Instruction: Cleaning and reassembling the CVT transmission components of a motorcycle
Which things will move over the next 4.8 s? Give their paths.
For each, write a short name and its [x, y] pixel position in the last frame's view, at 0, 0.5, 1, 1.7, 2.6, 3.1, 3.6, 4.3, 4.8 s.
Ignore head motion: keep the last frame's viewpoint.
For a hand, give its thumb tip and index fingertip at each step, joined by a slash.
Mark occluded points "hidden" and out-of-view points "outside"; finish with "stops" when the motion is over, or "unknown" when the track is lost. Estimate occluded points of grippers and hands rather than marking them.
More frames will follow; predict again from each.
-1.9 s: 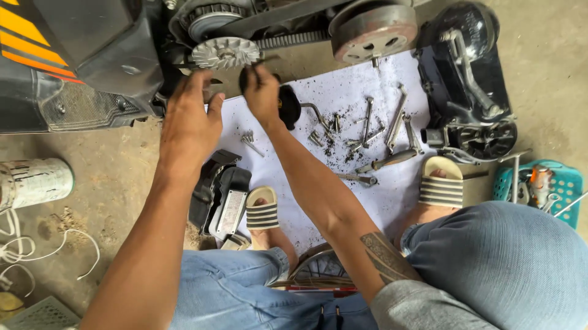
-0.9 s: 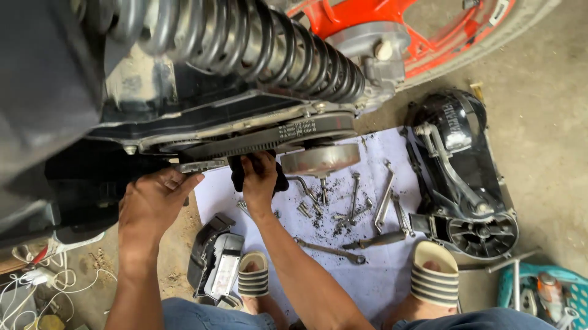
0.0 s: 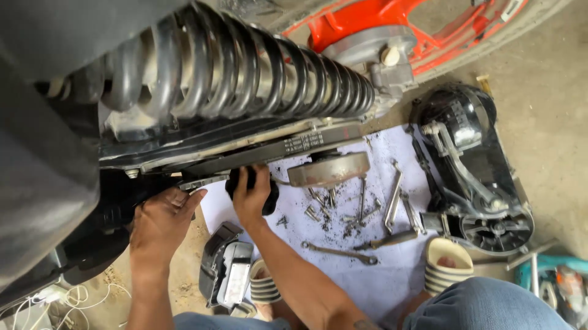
black cloth rag: [254, 190] [266, 188] [262, 194] [259, 231] [247, 193] [231, 217] [252, 201] [229, 215] [236, 212]
left hand: [198, 195]/[190, 208] [228, 250]/[222, 261] [235, 237]/[232, 234] [247, 207]/[250, 197] [243, 152]/[233, 148] [213, 175]/[201, 172] [221, 164]/[205, 157] [221, 177]/[205, 169] [229, 177]/[220, 173]
right hand: [244, 167]/[247, 162] [276, 158]/[276, 161] [259, 178]/[264, 176] [249, 224]/[257, 196] [234, 241]/[246, 226] [237, 253]/[249, 235] [260, 248]/[273, 229] [240, 254]/[249, 239] [252, 252]/[261, 225]

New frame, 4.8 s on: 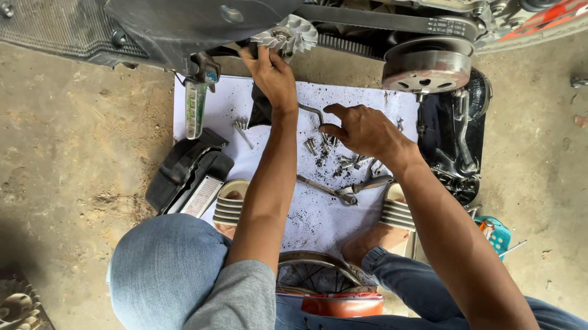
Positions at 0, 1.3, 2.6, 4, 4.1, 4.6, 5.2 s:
black cloth rag: [260, 101] [283, 66] [331, 91] [323, 60] [324, 65] [323, 72] [335, 66]
silver finned variator pulley face: [284, 36] [284, 36] [284, 36] [276, 29] [277, 36] [278, 33] [281, 23]
left hand: [272, 58]/[271, 46] [272, 64]/[245, 53] [313, 68]/[312, 74] [288, 13]/[239, 7] [293, 17]/[245, 29] [265, 11]/[239, 26] [272, 8]/[247, 26]
right hand: [322, 128]/[327, 110] [338, 140]/[339, 119] [349, 89]/[351, 81] outside/[324, 2] [304, 1]/[314, 3] [358, 18]/outside [330, 10]/[325, 2]

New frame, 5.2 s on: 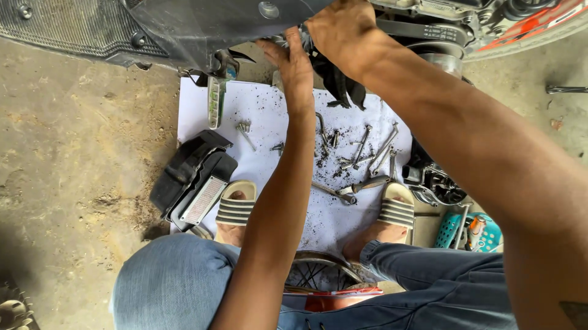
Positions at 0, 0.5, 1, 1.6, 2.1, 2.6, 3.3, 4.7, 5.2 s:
left hand: [288, 27]/[255, 40] [287, 30]/[257, 42] [287, 30]/[256, 43] [285, 34]/[256, 49] [289, 63]/[261, 35] [276, 32]/[254, 46] [274, 34]/[254, 46] [276, 29]/[255, 40] [271, 25]/[252, 43]
right hand: [336, 29]/[331, 21] [348, 28]/[340, 18] [352, 35]/[341, 17] [343, 41]/[342, 31] [331, 37]/[351, 45] [334, 32]/[340, 19] [338, 38]/[336, 25] [344, 35]/[336, 25] [349, 38]/[324, 14]

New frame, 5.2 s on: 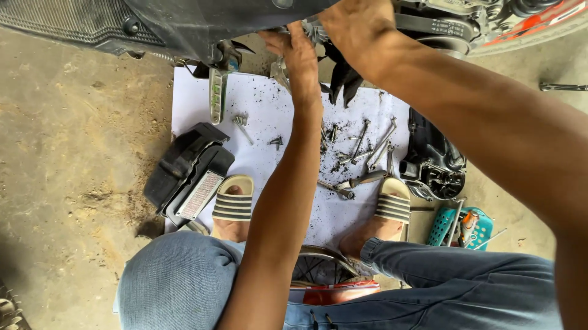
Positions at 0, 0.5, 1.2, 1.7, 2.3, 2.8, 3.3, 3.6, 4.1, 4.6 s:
black cloth rag: [342, 76] [348, 75] [339, 71] [347, 72] [362, 80] [353, 66] [364, 49] [367, 43] [363, 50] [346, 72]
silver finned variator pulley face: [299, 32] [299, 33] [297, 32] [303, 31] [314, 30] [323, 18] [328, 13] [315, 14] [312, 13] [322, 13]
left hand: [288, 12]/[263, 31] [289, 13]/[265, 29] [288, 15]/[258, 29] [289, 17]/[262, 33] [300, 15]/[268, 27] outside outside outside/[272, 11] outside/[264, 16] outside
right hand: [362, 29]/[338, 3] [351, 13]/outside [352, 16]/outside [365, 16]/outside [372, 72]/[377, 22] [379, 37]/[381, 14] [370, 50]/[356, 53] [381, 48]/[364, 52] [372, 33]/[373, 32] [377, 57]/[359, 73]

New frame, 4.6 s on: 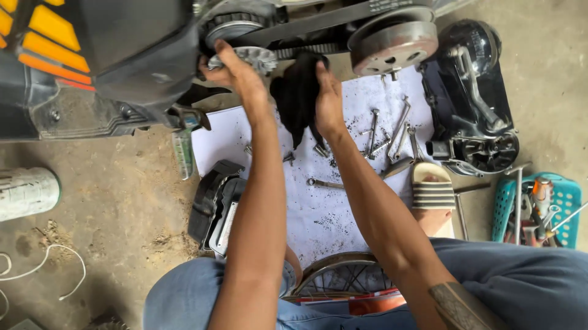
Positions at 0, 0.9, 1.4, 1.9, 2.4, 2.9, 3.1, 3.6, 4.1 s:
black cloth rag: [298, 93] [282, 89] [279, 87] [280, 86] [278, 84] [275, 85] [276, 84] [280, 88] [313, 73]
silver finned variator pulley face: [243, 60] [241, 60] [233, 54] [232, 51] [233, 50] [231, 51] [232, 50] [235, 51] [229, 56]
left hand: [220, 44]/[203, 60] [245, 46]/[219, 60] [237, 36]/[208, 66] [235, 32]/[207, 62] [236, 32]/[214, 58] [231, 31]/[212, 58] [234, 31]/[212, 54] [237, 34]/[211, 59] [221, 33]/[225, 55]
right hand: [322, 68]/[314, 88] [275, 45]/[271, 42] [270, 41]/[266, 37] [279, 41]/[280, 33] [278, 41]/[273, 30] [278, 45]/[281, 36] [280, 42]/[284, 32] [276, 42]/[274, 38] [243, 19]/[250, 18]

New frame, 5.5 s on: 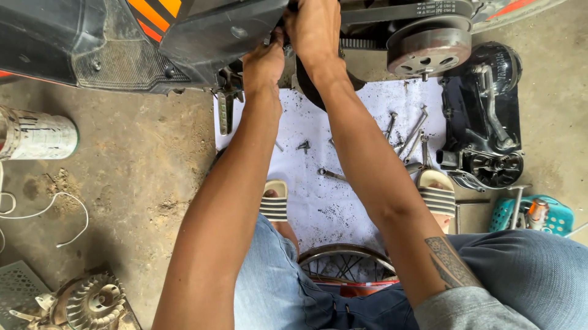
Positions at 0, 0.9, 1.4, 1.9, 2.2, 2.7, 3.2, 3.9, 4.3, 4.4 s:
black cloth rag: [308, 81] [327, 73] [320, 78] [315, 77] [324, 70] [335, 51] [327, 37] [326, 64] [325, 78] [322, 69]
silver finned variator pulley face: [276, 46] [292, 48] [281, 39] [284, 40] [282, 40] [273, 41] [269, 47] [274, 53] stops
left hand: [280, 30]/[272, 36] [276, 34]/[260, 42] [268, 31]/[252, 42] [267, 26]/[257, 35] [266, 28]/[256, 42] [267, 33]/[263, 41] [265, 39]/[267, 51] [269, 38]/[254, 52] [259, 39]/[246, 55] [258, 40]/[247, 61]
right hand: [294, 13]/[298, 14] [340, 69]/[339, 59] [319, 29]/[324, 35] [321, 22]/[317, 27] [325, 52]/[320, 44] [282, 25]/[298, 15] [289, 46]/[291, 45] [299, 61]/[301, 60] [309, 49]/[312, 62] [330, 47]/[328, 67]

